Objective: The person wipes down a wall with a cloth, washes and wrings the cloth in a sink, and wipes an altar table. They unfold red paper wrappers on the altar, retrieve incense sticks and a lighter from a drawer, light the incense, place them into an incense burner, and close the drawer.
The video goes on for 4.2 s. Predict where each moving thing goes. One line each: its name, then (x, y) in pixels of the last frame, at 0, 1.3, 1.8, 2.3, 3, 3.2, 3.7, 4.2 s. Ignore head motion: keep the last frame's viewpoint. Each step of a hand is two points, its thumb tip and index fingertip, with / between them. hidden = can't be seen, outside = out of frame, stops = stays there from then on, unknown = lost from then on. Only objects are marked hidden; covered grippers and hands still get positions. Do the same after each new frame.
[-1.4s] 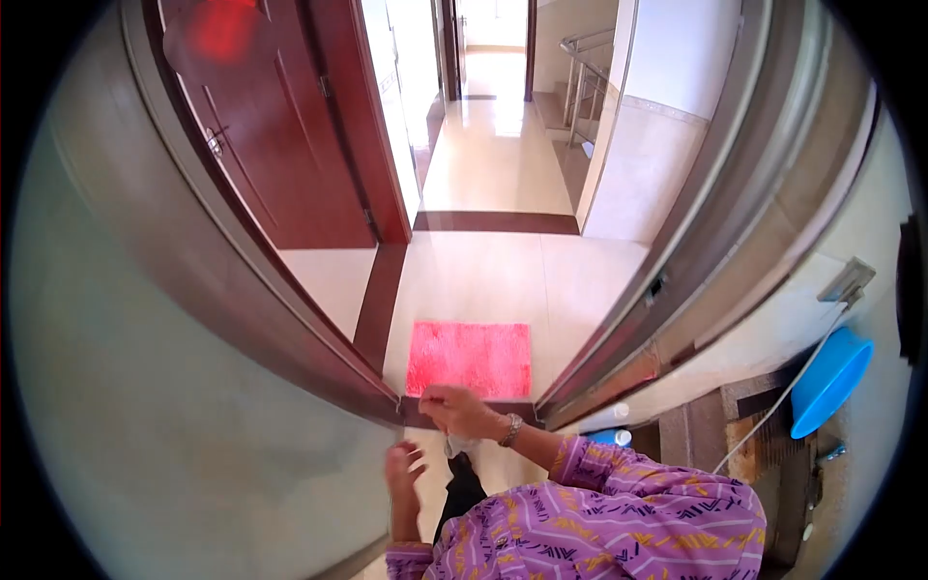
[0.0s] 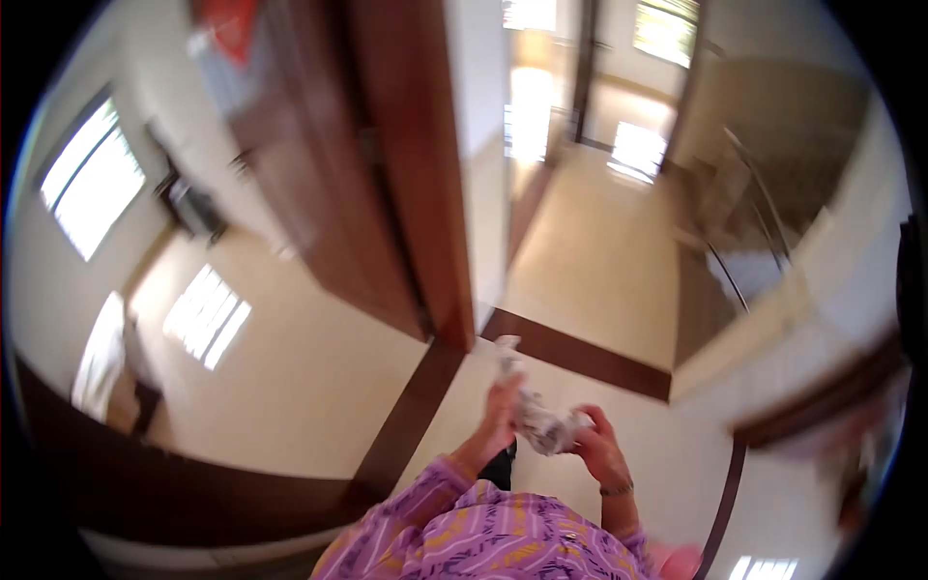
white cloth: (536, 415) (619, 195) (600, 142) (576, 121) (535, 89) (517, 88) (499, 95) (474, 82)
left hand: (523, 379)/(529, 375) (619, 183)/(613, 187) (602, 137)/(604, 140) (564, 112)/(564, 113) (511, 97)/(514, 102) (506, 89)/(515, 92) (486, 88)/(493, 91) (456, 85)/(456, 96)
right hand: (580, 427)/(575, 411) (628, 190)/(626, 190) (613, 139)/(606, 146) (588, 123)/(582, 123) (540, 87)/(535, 90) (521, 88)/(518, 86) (504, 94)/(502, 100) (471, 80)/(470, 83)

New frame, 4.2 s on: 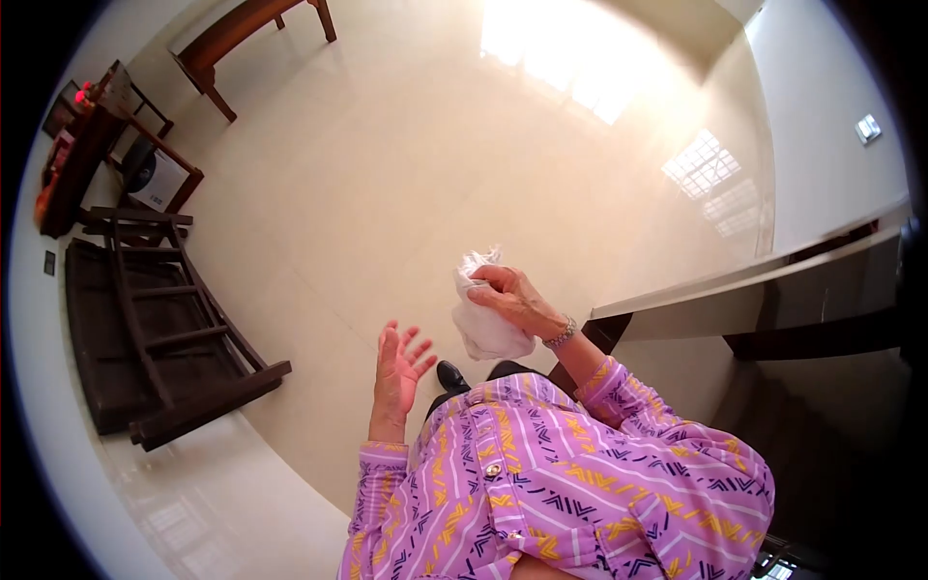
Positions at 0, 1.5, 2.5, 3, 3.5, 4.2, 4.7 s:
white cloth: (487, 312) (296, 60) (189, 66) (172, 60) (133, 64) (83, 122) (59, 175)
left hand: (392, 331)/(401, 320) (207, 106)/(218, 107) (122, 108)/(120, 112) (100, 88)/(96, 90) (97, 97)/(90, 100) (97, 121)/(91, 127) (109, 136)/(108, 139)
right hand: (476, 294)/(469, 291) (301, 55)/(290, 61) (193, 55)/(190, 66) (176, 50)/(173, 60) (136, 56)/(133, 63) (84, 116)/(82, 122) (58, 171)/(57, 176)

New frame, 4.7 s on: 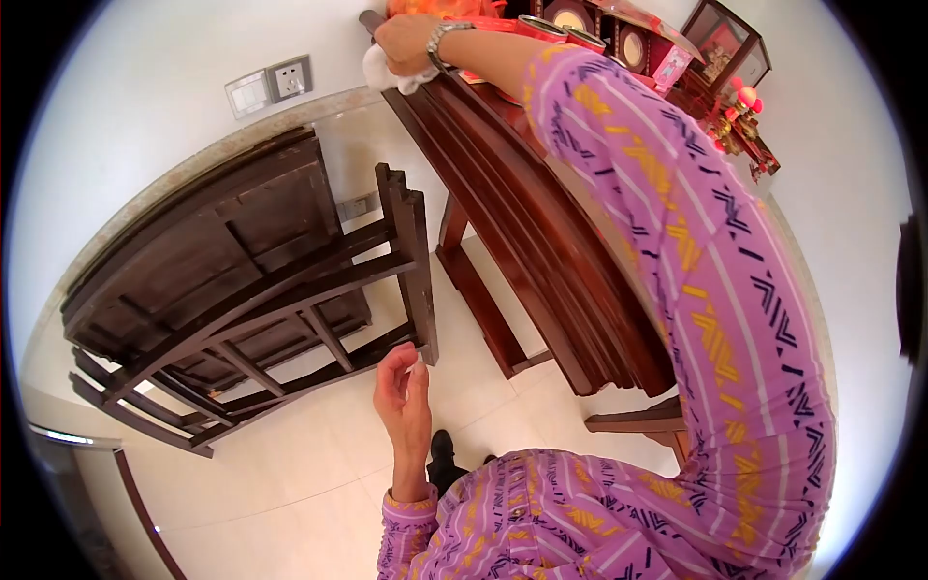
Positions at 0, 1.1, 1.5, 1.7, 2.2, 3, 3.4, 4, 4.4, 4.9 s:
white cloth: (389, 68) (568, 156) (653, 139) (625, 248) (686, 179) (609, 234) (663, 211) (602, 108) (670, 140) (670, 127)
left hand: (418, 366)/(414, 353) (674, 343)/(660, 341) (661, 346)/(661, 342) (669, 345)/(663, 340) (667, 345)/(664, 341) (679, 353)/(666, 347) (694, 358)/(665, 350) (695, 369)/(660, 363) (683, 375)/(664, 365) (768, 401)/(744, 380)
right hand: (394, 59)/(394, 54) (595, 174)/(580, 152) (660, 157)/(659, 144) (644, 268)/(631, 242) (687, 203)/(681, 184) (624, 257)/(605, 251) (672, 226)/(657, 208) (608, 115)/(601, 104) (667, 145)/(658, 136) (673, 133)/(664, 123)

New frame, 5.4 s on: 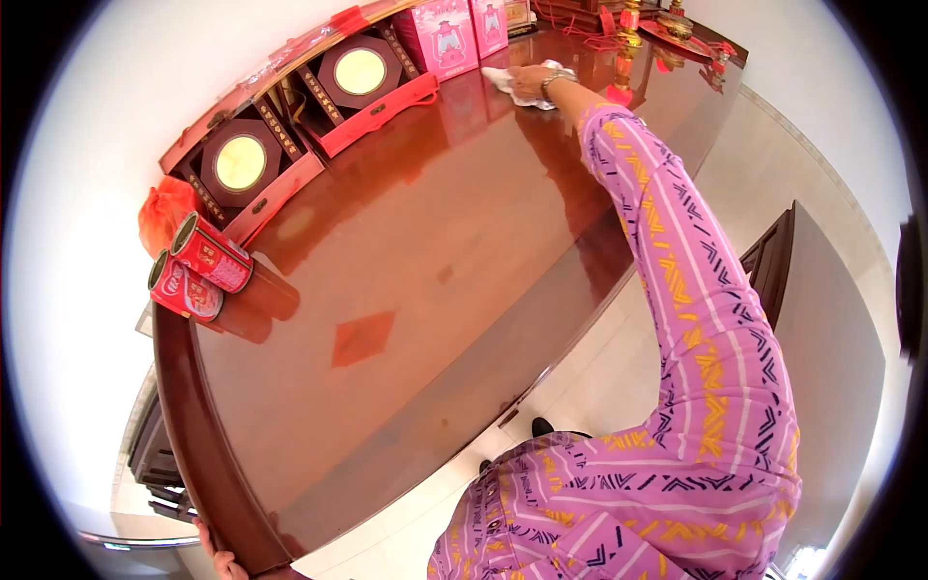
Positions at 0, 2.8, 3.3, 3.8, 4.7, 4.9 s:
white cloth: (515, 84) hidden hidden hidden (699, 158) (721, 118)

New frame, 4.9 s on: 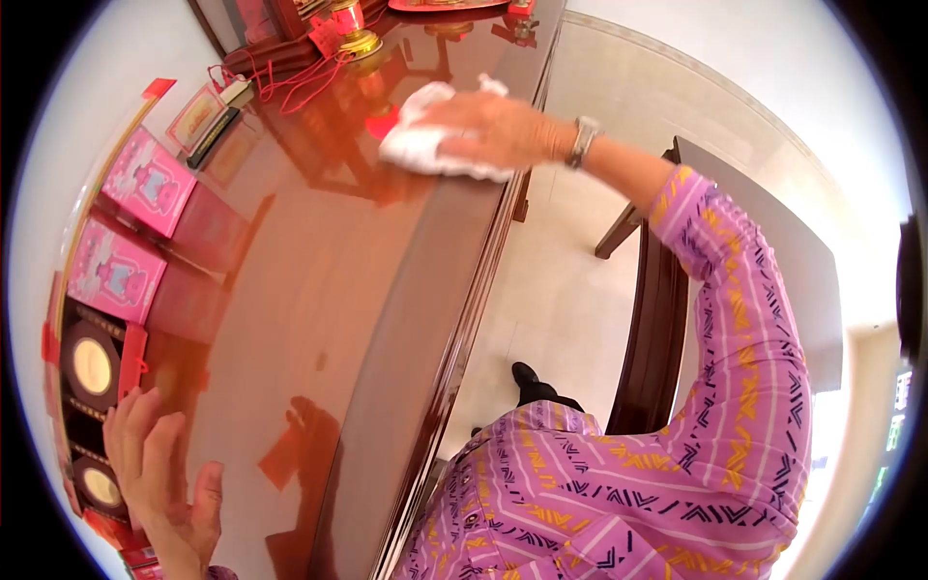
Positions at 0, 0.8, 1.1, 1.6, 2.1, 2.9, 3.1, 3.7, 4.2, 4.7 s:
white cloth: (428, 138) (427, 43) (438, 48) (443, 33) (512, 53) (537, 32) (528, 47) (553, 22) (563, 1) outside
left hand: (206, 465)/(167, 422) (355, 381)/(279, 315) (365, 348)/(297, 286) (381, 336)/(298, 280) (354, 312)/(299, 236) (494, 126)/(451, 84) (505, 122)/(456, 81) (484, 112)/(450, 73) (516, 48)/(475, 24) (538, 38)/(488, 17)
right hand: (448, 153)/(423, 134) (425, 53)/(417, 45) (439, 53)/(434, 52) (439, 30)/(439, 32) (512, 57)/(514, 48) (534, 33)/(530, 24) (533, 56)/(527, 44) (556, 33)/(556, 18) outside outside

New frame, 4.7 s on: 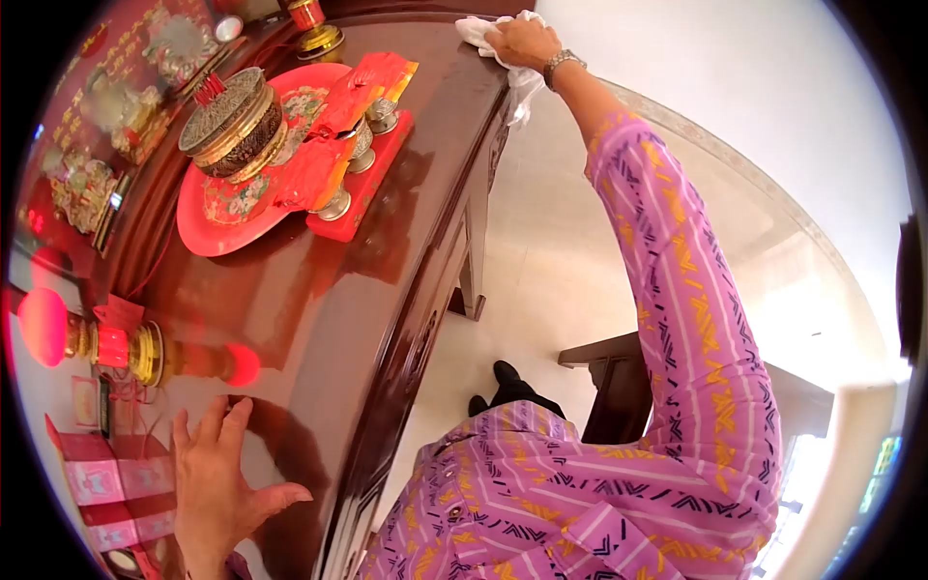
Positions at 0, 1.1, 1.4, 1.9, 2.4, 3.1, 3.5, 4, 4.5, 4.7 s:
white cloth: (505, 55) (491, 32) (492, 66) (415, 26) (474, 51) (388, 278) (388, 276) (603, 288) (699, 403) (703, 401)
red paper packet with gold edge: (383, 78) (383, 78) (383, 78) (383, 78) (383, 78) (383, 78) (383, 78) (481, 104) (441, 88) (425, 66)
left hand: (311, 496)/(237, 407) (342, 443)/(255, 389) (346, 447)/(260, 393) (350, 434)/(253, 371) (353, 446)/(263, 343) (347, 451)/(272, 372) (325, 368)/(252, 326) (461, 163)/(489, 121) (477, 62)/(464, 49) (480, 47)/(463, 52)
right hand: (487, 40)/(496, 38) (460, 19)/(465, 14) (485, 53)/(495, 51) (399, 31)/(404, 28) (466, 44)/(464, 34) (403, 322)/(441, 251) (405, 308)/(432, 244) (640, 264)/(626, 252) (715, 368)/(723, 365) (714, 356)/(721, 368)

